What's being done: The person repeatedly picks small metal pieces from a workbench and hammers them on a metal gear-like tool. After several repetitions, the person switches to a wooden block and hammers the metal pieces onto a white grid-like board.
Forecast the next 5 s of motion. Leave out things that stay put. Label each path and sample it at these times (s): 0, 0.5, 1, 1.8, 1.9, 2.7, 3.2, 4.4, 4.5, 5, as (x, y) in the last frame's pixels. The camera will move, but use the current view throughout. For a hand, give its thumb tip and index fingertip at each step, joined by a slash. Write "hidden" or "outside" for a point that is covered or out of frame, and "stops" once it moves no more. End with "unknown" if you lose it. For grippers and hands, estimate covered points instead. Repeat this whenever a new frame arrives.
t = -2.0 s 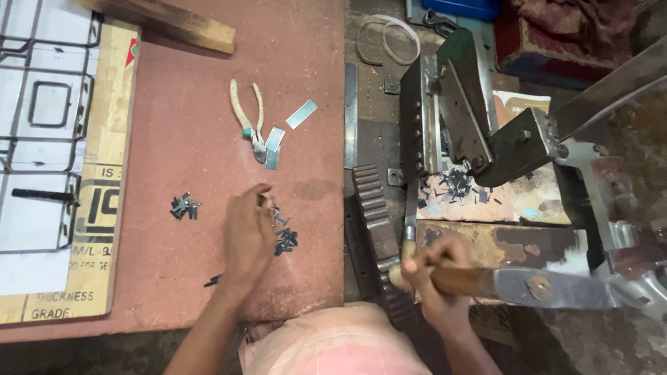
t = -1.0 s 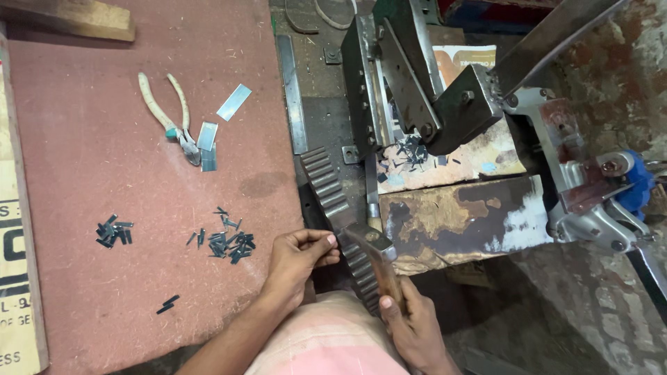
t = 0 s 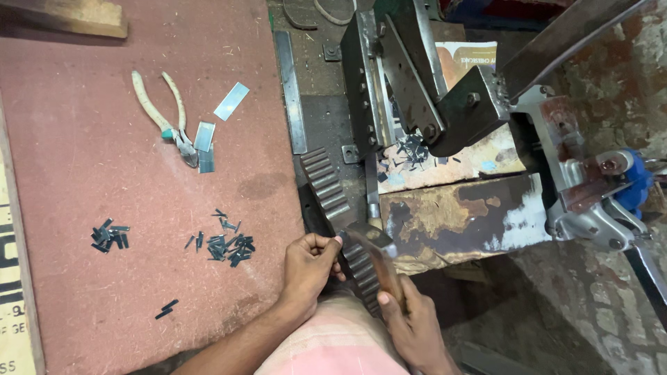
wooden-handled hammer: (382, 268) (384, 273) (386, 273) (432, 294) (427, 281) (379, 254) (386, 253) (558, 321) (549, 312) (474, 260)
left hand: (340, 238)/(338, 248) (339, 240)/(337, 249) (339, 240)/(338, 248) (335, 235)/(335, 237) (335, 231)/(335, 232) (341, 240)/(339, 235) (341, 241)/(336, 238) (225, 290)/(222, 275) (184, 306)/(180, 293) (216, 261)/(210, 248)
right hand: (382, 295)/(385, 292) (385, 298)/(385, 287) (382, 295)/(385, 285) (406, 307)/(410, 300) (420, 301)/(410, 306) (384, 280)/(396, 243) (386, 279)/(395, 241) (534, 339)/(490, 327) (507, 290)/(492, 302) (417, 246)/(432, 269)

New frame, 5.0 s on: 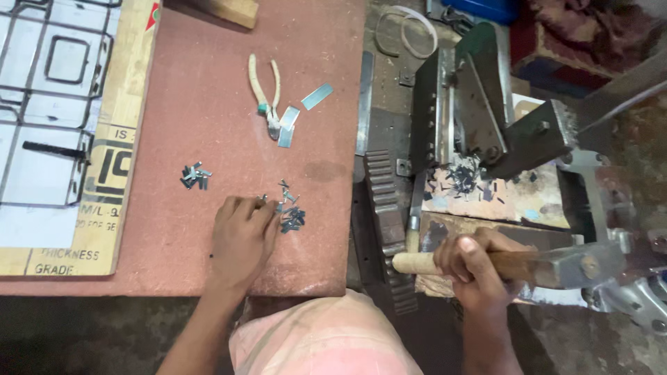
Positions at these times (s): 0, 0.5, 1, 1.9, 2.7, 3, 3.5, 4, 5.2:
wooden-handled hammer: (518, 266) (494, 304) (498, 309) (458, 304) (415, 275) (415, 273) (423, 283) (415, 274) (472, 309)
small dark metal strip: hidden (326, 225) (377, 243) (383, 239) (384, 234) stops
left hand: (275, 219)/(274, 206) (322, 233)/(322, 229) (374, 246)/(373, 241) (380, 239)/(381, 238) (381, 234)/(375, 247) (381, 235)/(376, 246) (382, 236)/(376, 244) (383, 236)/(378, 245) (377, 237)/(375, 236)
right hand: (465, 243)/(475, 267) (436, 281)/(449, 294) (438, 293)/(453, 300) (444, 327)/(440, 312) (408, 293)/(410, 295) (409, 294)/(410, 292) (411, 295)/(410, 289) (408, 297)/(410, 293) (439, 308)/(435, 304)

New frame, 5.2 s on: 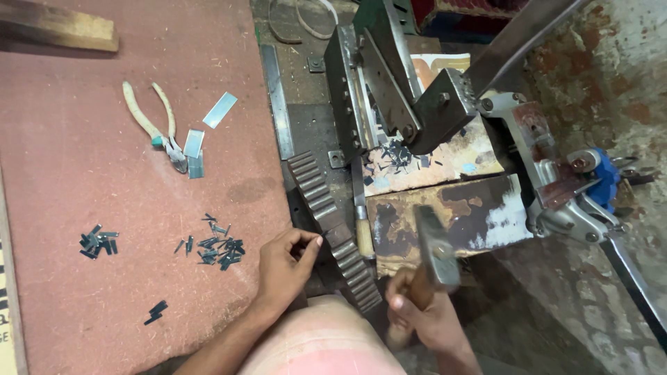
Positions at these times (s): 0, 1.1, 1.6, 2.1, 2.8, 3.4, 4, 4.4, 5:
wooden-handled hammer: (425, 283) (371, 254) (361, 253) (360, 251) (468, 285) (425, 255) (396, 239) (395, 248) (376, 263)
small dark metal strip: (325, 234) (327, 229) (328, 231) (327, 233) (160, 301) (135, 316) stops
small dark metal strip: hidden hidden hidden hidden hidden hidden (197, 244) (203, 245) (270, 224)
left hand: (317, 241)/(316, 239) (316, 240)/(315, 239) (318, 241)/(315, 241) (317, 242)/(315, 242) (144, 318)/(142, 305) (198, 262)/(188, 251) (192, 251)/(191, 243) (197, 249)/(199, 238) (264, 228)/(267, 223)
right hand: (393, 294)/(391, 289) (371, 283)/(382, 244) (364, 277)/(374, 238) (362, 281)/(370, 242) (415, 270)/(421, 289) (362, 246)/(373, 262) (350, 248)/(363, 235) (378, 279)/(384, 261) (370, 299)/(373, 289)

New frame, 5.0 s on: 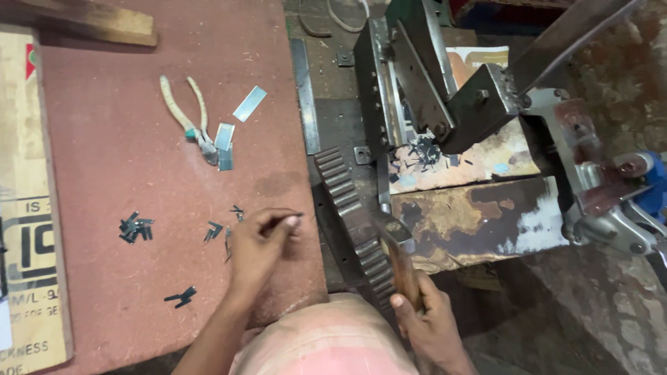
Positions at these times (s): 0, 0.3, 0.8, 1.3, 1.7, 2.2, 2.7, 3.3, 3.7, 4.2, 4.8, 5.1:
wooden-handled hammer: (400, 262) (404, 268) (392, 270) (387, 266) (397, 274) (388, 266) (434, 285) (393, 252) (384, 247) (393, 251) (505, 300) (472, 280)
small dark metal strip: (298, 216) (348, 229) (351, 229) (350, 231) (350, 229) (348, 230) (350, 228) (357, 228) (354, 227) (355, 224) (231, 266) hidden
left hand: (293, 219)/(295, 214) (343, 230)/(344, 235) (347, 232)/(345, 244) (348, 232)/(343, 246) (348, 232)/(343, 244) (346, 232)/(343, 243) (346, 233)/(345, 235) (349, 234)/(347, 230) (348, 234)/(347, 230) (348, 233)/(346, 230) (222, 282)/(220, 269) (218, 267)/(213, 254)
right hand: (392, 298)/(396, 288) (398, 300)/(397, 286) (386, 292)/(385, 286) (384, 292)/(384, 289) (387, 291)/(386, 282) (385, 292)/(384, 280) (408, 297)/(412, 292) (390, 276)/(405, 241) (387, 276)/(398, 240) (392, 278)/(406, 245) (443, 270)/(440, 281) (410, 253)/(416, 268)

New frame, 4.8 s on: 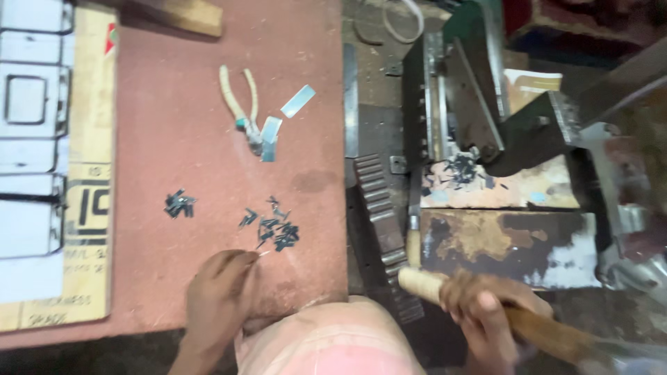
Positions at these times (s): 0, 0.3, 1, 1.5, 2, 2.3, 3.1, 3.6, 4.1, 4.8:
wooden-handled hammer: (542, 331) (507, 304) (486, 297) (418, 282) (413, 275) (416, 280) (414, 277) (411, 278) (459, 287) (411, 262)
small dark metal strip: hidden hidden (361, 241) (378, 235) (377, 237) (379, 238) (378, 237) (378, 236) (384, 234) (386, 232)
left hand: (253, 268)/(253, 256) (251, 253)/(248, 240) (355, 244)/(359, 238) (372, 238)/(370, 235) (374, 241)/(373, 244) (377, 241)/(373, 248) (376, 240)/(373, 249) (375, 240)/(371, 249) (375, 236)/(375, 231) (381, 240)/(382, 235)
right hand: (477, 289)/(472, 301) (444, 267)/(448, 284) (477, 322)/(452, 291) (411, 307)/(413, 305) (407, 300)/(409, 301) (409, 304)/(411, 304) (408, 301)/(410, 294) (408, 302)/(408, 294) (448, 304)/(443, 301) (410, 285)/(428, 251)

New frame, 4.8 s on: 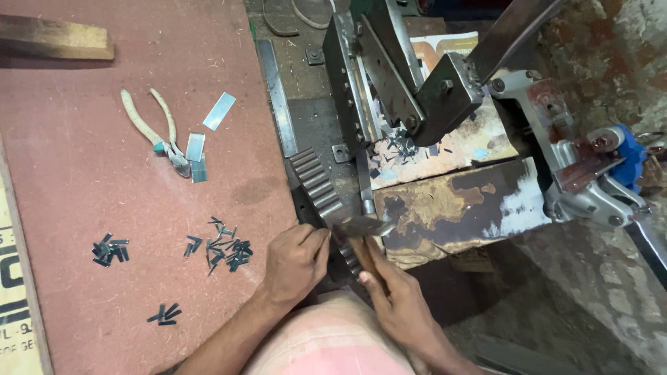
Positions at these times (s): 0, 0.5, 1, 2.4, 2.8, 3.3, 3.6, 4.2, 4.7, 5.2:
wooden-handled hammer: (363, 252) (367, 249) (394, 246) (449, 249) (446, 252) (456, 259) (444, 258) (434, 285) (441, 269) (384, 268)
left hand: (329, 239)/(328, 233) (327, 241)/(328, 235) (326, 242)/(324, 236) (169, 316)/(165, 305) (220, 271)/(216, 256) (230, 260)/(224, 245) (234, 256)/(226, 248) (232, 248)/(228, 243) (317, 240)/(319, 232) (329, 237)/(331, 241)
right hand: (367, 275)/(376, 237) (370, 272)/(378, 234) (394, 275)/(402, 239) (393, 240)/(405, 258) (392, 240)/(403, 257) (399, 244)/(410, 263) (393, 244)/(405, 259) (383, 274)/(396, 277) (423, 301)/(414, 278) (386, 298)/(386, 294)

